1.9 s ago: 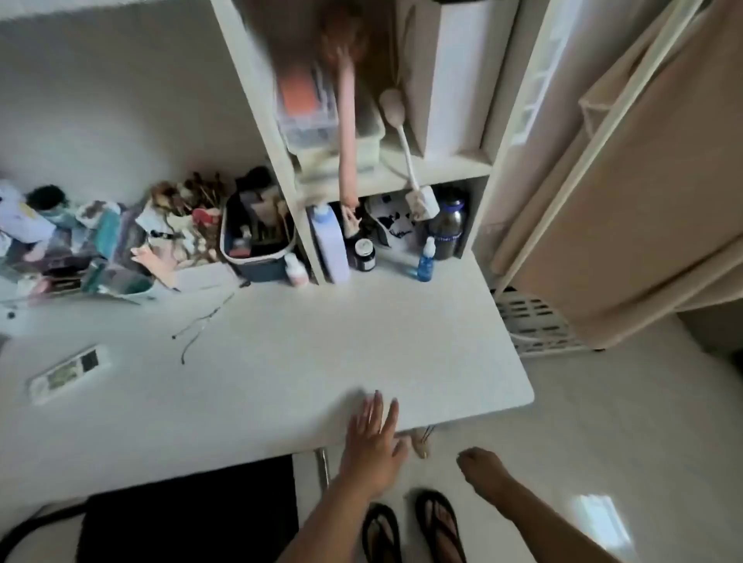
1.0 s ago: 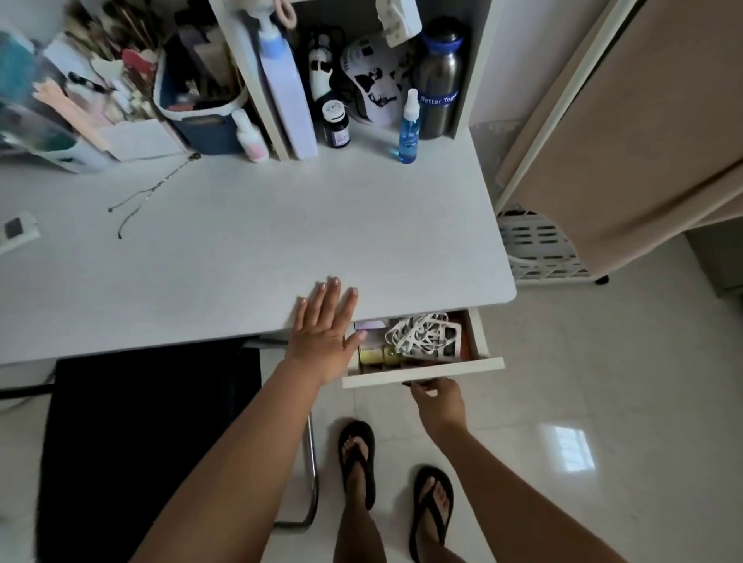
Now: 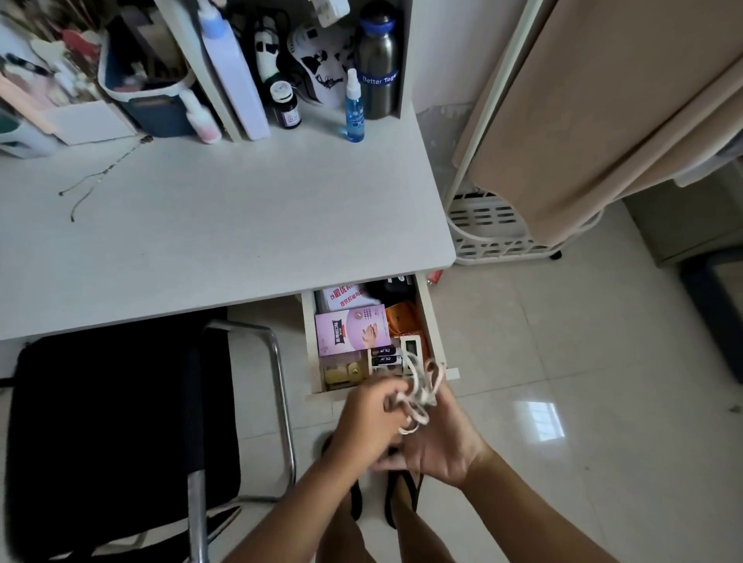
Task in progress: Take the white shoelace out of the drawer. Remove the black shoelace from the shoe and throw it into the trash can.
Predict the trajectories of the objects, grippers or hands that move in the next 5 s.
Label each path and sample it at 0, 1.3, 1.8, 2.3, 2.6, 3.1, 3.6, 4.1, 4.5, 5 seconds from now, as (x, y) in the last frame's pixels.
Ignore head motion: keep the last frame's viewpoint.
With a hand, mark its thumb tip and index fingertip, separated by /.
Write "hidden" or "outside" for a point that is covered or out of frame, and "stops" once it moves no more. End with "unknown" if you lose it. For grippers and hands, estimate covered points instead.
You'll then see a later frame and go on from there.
white desk drawer: (371, 339) (350, 288) (359, 295) hidden hidden hidden hidden hidden hidden hidden
bundle of white shoelace: (417, 390) (420, 360) (438, 426) outside outside outside outside outside outside outside
left hand: (404, 399)/(415, 380) (330, 278)/(338, 279) (230, 483)/(249, 479) outside outside unknown
right hand: (420, 371)/(369, 402) (418, 354)/(416, 356) (417, 415)/(424, 430) outside outside outside outside outside outside outside

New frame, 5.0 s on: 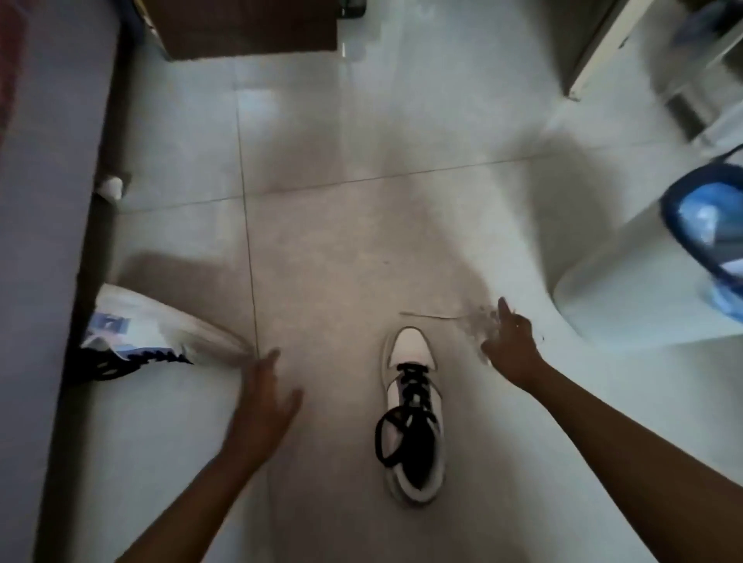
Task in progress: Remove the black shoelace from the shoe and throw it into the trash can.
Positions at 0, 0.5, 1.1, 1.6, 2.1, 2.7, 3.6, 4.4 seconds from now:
bundle of white shoelace: (485, 329) (489, 357) stops
white sneaker: (157, 337) (171, 333) (304, 393) (324, 405) (336, 426) stops
white sneaker: (412, 414) (410, 413) (421, 411) (410, 384) stops
black shoelace: (122, 363) (105, 372) (319, 398) (335, 406) (346, 418) (335, 406) (314, 405) (321, 402)
left hand: (279, 392)/(265, 347) (190, 368)/(209, 319) (294, 355)/(280, 347) (326, 445)/(312, 395) (324, 427)/(332, 413) (312, 406)/(319, 405) (293, 398)/(303, 392) (282, 404)/(296, 405)
right hand: (482, 348)/(495, 312) (399, 450)/(431, 385) (441, 439)/(441, 405) (434, 408)/(425, 365) (359, 432)/(363, 425) (374, 371)/(377, 387) (331, 422)/(324, 400) (326, 410)/(328, 394)

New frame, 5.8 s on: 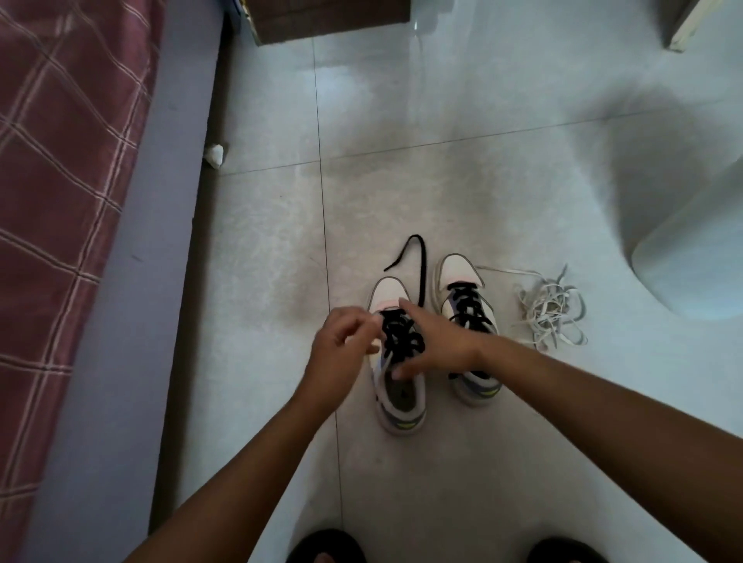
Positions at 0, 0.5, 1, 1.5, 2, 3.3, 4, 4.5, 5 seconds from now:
black shoelace: (401, 331) (375, 300) (369, 272) (382, 325) (390, 326) (391, 328) (390, 336) (394, 341) (396, 340)
left hand: (374, 310)/(385, 327) (260, 114)/(281, 148) (257, 81)/(276, 113) (329, 244)/(299, 230) (399, 354)/(398, 339) (392, 336)/(394, 340) (402, 359)/(383, 341) (386, 374)/(384, 358) (405, 377)/(402, 356)
right hand: (391, 371)/(398, 297) (395, 372)/(399, 314) (405, 361)/(403, 330) (408, 370)/(409, 337) (408, 353)/(406, 340) (396, 346)/(402, 349) (396, 347)/(399, 338) (417, 364)/(409, 349) (417, 372)/(407, 359)

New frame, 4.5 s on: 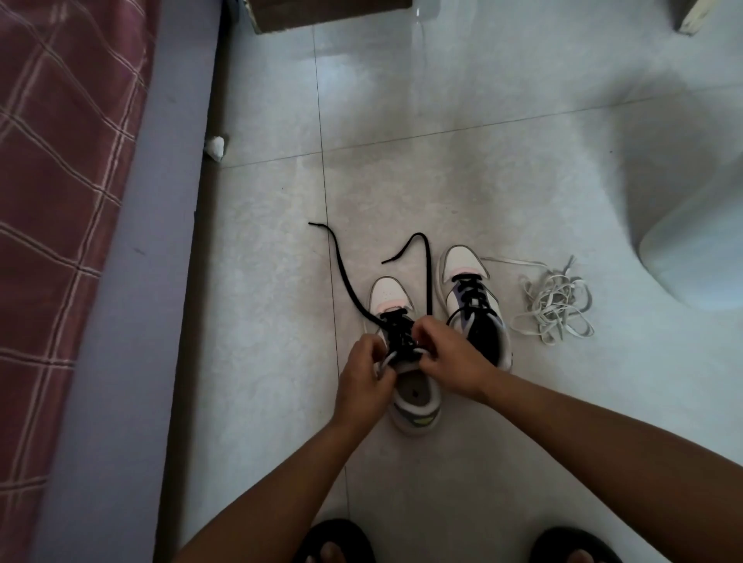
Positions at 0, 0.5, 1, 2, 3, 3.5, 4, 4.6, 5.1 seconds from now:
left hand: (390, 366)/(388, 351) (409, 370)/(406, 348) (396, 355)/(384, 349) (264, 315)/(283, 318) (401, 343)/(392, 342) (396, 341)/(390, 346) (392, 338)/(389, 335) (393, 334)/(380, 343) (386, 328)/(376, 335)
right hand: (422, 356)/(413, 341) (421, 364)/(411, 351) (418, 364)/(414, 357) (530, 290)/(534, 297) (413, 355)/(425, 355) (422, 360)/(425, 358) (425, 365)/(423, 366) (419, 351)/(417, 350) (423, 354)/(421, 355)

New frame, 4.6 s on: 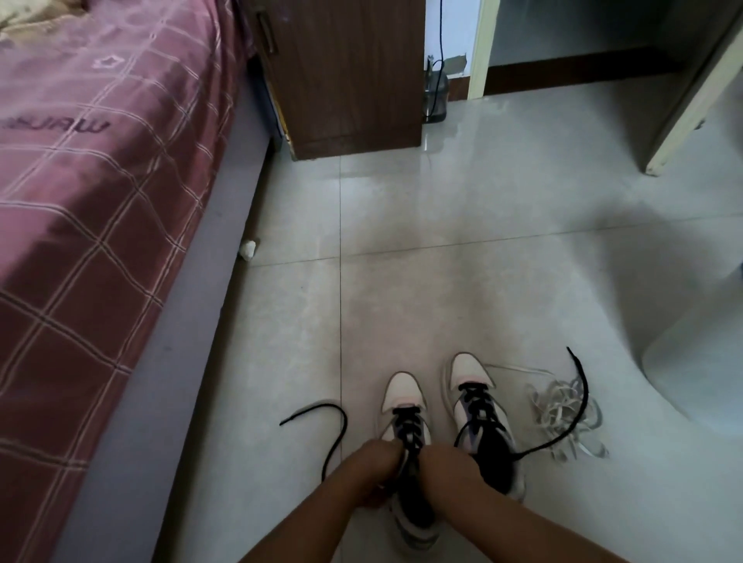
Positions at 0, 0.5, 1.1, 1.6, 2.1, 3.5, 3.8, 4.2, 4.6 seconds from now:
white sneaker: (409, 456) (410, 455) (407, 464) (412, 467) (419, 469) (416, 468) (415, 469) (412, 465) (411, 465)
black shoelace: (409, 435) (407, 436) (401, 442) (399, 449) (402, 449) (410, 448) stops
left hand: (400, 442)/(386, 450) (393, 435)/(383, 442) (382, 427)/(389, 435) (347, 399)/(343, 418) (324, 392)/(328, 410) (366, 473)/(350, 426) (412, 494)/(398, 491) (406, 487)/(392, 483) (399, 479)/(383, 470)
right hand: (426, 463)/(425, 461) (430, 468)/(429, 467) (428, 476)/(428, 474) (438, 472)/(442, 472) (442, 474)/(447, 472) (429, 473)/(446, 490) (427, 456)/(429, 456) (421, 472)/(427, 462) (409, 474)/(424, 473)

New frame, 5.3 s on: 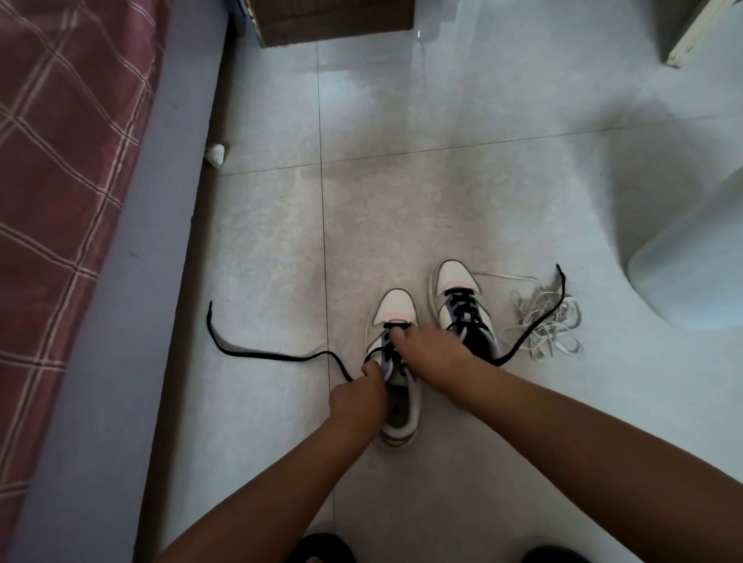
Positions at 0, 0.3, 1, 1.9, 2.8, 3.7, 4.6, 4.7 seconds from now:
left hand: (372, 380)/(366, 365) (367, 382)/(363, 367) (365, 381)/(361, 363) (367, 382)/(362, 367) (372, 381)/(362, 358) (387, 371)/(367, 365) (377, 373)/(383, 368) (371, 376)/(381, 373)
right hand: (411, 365)/(408, 349) (394, 357)/(406, 368) (444, 310)/(440, 301) (406, 251)/(391, 253) (414, 365)/(401, 348) (392, 373)/(402, 355) (412, 377)/(406, 365) (406, 368)/(400, 363)

